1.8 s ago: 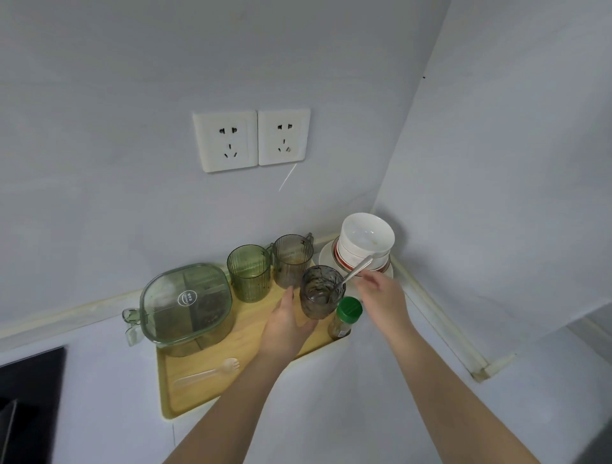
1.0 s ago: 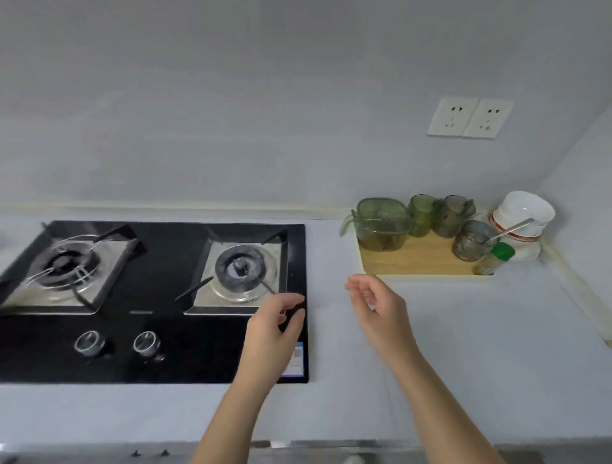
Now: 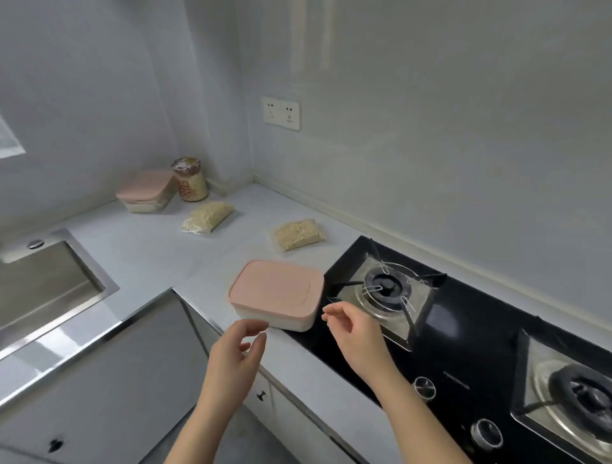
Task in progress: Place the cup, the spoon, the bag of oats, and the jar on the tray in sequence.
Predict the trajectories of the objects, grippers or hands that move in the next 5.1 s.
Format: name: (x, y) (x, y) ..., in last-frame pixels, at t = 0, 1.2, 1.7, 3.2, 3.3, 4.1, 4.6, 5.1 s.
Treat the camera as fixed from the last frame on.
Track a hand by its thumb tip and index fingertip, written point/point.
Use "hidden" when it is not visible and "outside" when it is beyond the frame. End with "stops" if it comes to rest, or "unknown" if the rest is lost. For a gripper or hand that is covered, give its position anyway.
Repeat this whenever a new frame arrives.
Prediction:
clear zip bag of oats: (208, 217) (208, 217) (207, 205) (203, 235) (205, 239) (216, 218) (214, 220) (215, 224)
clear zip bag of oats: (297, 234) (290, 226) (297, 228) (215, 228) (215, 234) (220, 236) (220, 234) (203, 235)
left hand: (261, 334)/(271, 325) (191, 223)/(193, 228) (190, 203)/(191, 205) (202, 206)/(191, 211) (205, 211)/(197, 215) (209, 215)/(207, 221) (199, 219)/(205, 223) (190, 221)/(188, 223)
right hand: (328, 318)/(320, 311) (262, 238)/(272, 232) (277, 237)/(276, 239) (224, 212)/(220, 216) (222, 218)/(218, 221) (230, 224)/(232, 219) (229, 218)/(231, 213) (215, 226)/(216, 228)

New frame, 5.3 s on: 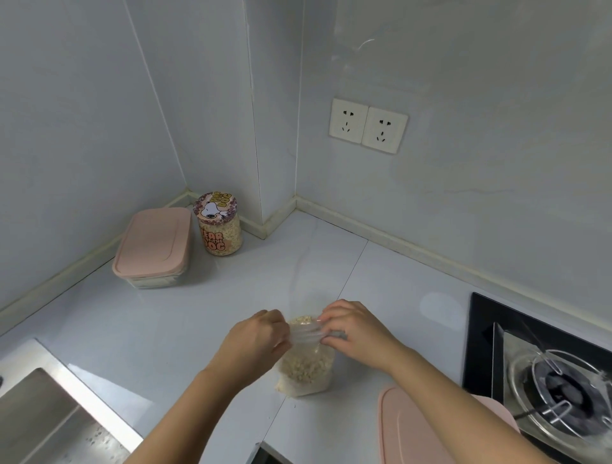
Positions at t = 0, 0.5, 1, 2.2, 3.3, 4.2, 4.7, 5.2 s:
clear zip bag of oats: (302, 321) (292, 326) (304, 324) hidden hidden hidden hidden outside
clear zip bag of oats: (306, 363) (298, 367) (302, 366) outside outside outside outside outside
left hand: (287, 341)/(280, 346) (264, 332)/(258, 339) (291, 337)/(282, 336) (37, 452)/outside outside outside outside outside
right hand: (319, 335)/(318, 332) (318, 336)/(321, 335) (321, 327)/(322, 331) (135, 377)/(126, 374) outside outside outside outside

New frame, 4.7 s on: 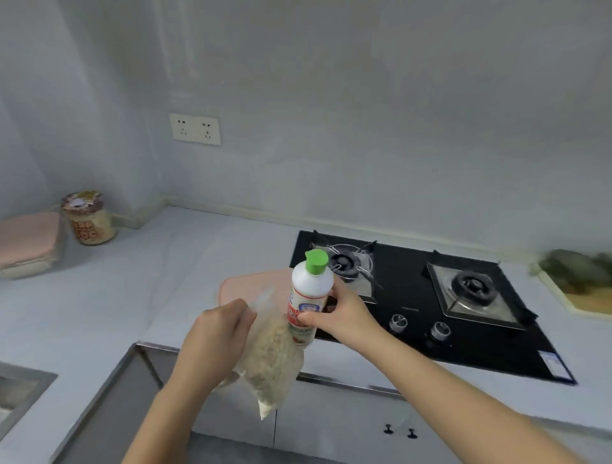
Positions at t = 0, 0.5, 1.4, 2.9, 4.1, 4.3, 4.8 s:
clear zip bag of oats: hidden (416, 337) hidden hidden hidden hidden outside
clear zip bag of oats: (271, 358) (448, 340) outside outside outside outside outside
white detergent bottle with green cap: (308, 298) (504, 312) outside outside outside stops
left hand: (248, 311)/(230, 330) (440, 297)/(427, 307) outside outside outside outside outside
right hand: (297, 316)/(306, 278) (476, 327)/(490, 300) outside outside outside outside outside

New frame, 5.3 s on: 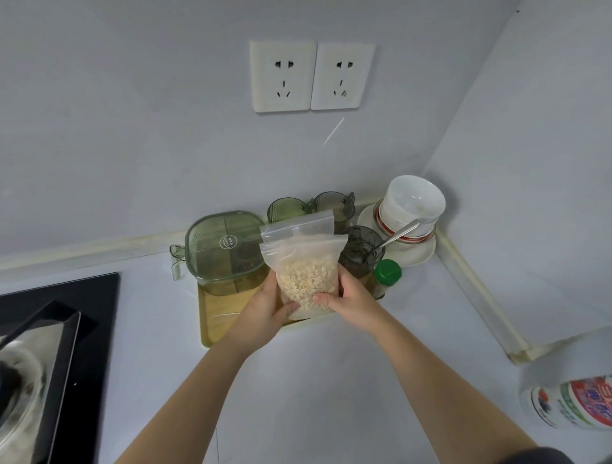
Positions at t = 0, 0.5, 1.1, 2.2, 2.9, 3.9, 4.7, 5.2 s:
left hand: (302, 302)/(293, 263) (306, 292)/(284, 259) (288, 333)/(273, 298) unknown
right hand: (313, 298)/(318, 264) (304, 276)/(311, 256) (322, 295)/(330, 272) unknown

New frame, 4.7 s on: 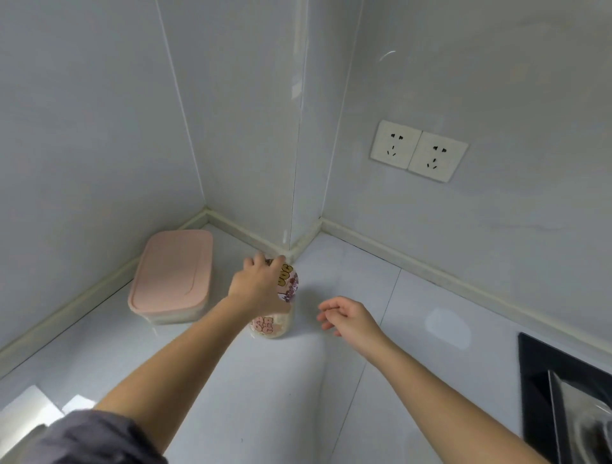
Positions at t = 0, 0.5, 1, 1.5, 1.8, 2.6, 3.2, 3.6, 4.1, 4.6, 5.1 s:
glass jar of oats with Snoopy lid: (274, 301) (296, 362) (290, 364) (305, 360) (373, 385) hidden hidden hidden hidden hidden hidden
left hand: (289, 307)/(281, 259) (318, 372)/(296, 310) (287, 400)/(274, 344) (297, 343)/(292, 341) (350, 343)/(354, 355) unknown
right hand: (329, 313)/(318, 310) (333, 379)/(320, 370) (296, 406)/(298, 350) (309, 362)/(312, 339) (402, 361)/(382, 352) unknown

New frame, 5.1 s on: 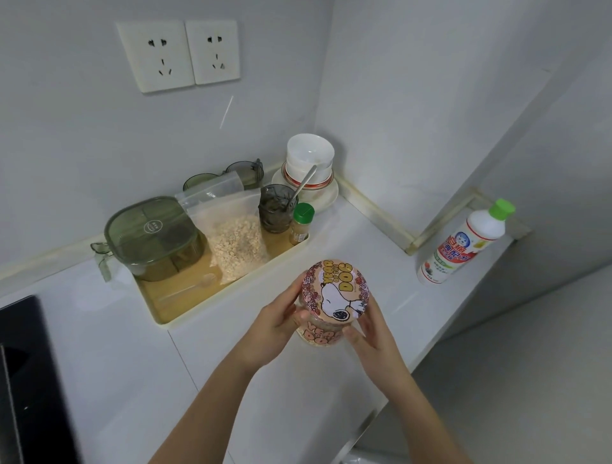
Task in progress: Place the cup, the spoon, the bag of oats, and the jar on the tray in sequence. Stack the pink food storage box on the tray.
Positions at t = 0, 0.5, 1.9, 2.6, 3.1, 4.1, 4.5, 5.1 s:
white detergent bottle with green cap: (464, 244) (464, 244) (464, 244) (464, 244) (457, 244) (429, 224) (429, 224) hidden
glass jar of oats with Snoopy lid: (331, 302) (338, 276) (359, 194) (361, 199) (361, 199) (361, 199) (361, 199) hidden
left hand: (309, 307)/(307, 272) (313, 303)/(306, 270) (342, 216)/(333, 202) (339, 283)/(336, 250) (329, 293)/(333, 257) (315, 307)/(315, 278) (159, 422)/(158, 391) unknown
right hand: (344, 323)/(353, 284) (350, 305)/(354, 274) (356, 226)/(374, 199) (410, 274)/(419, 280) (417, 265)/(439, 262) (364, 282)/(388, 271) (205, 363)/(210, 330) unknown

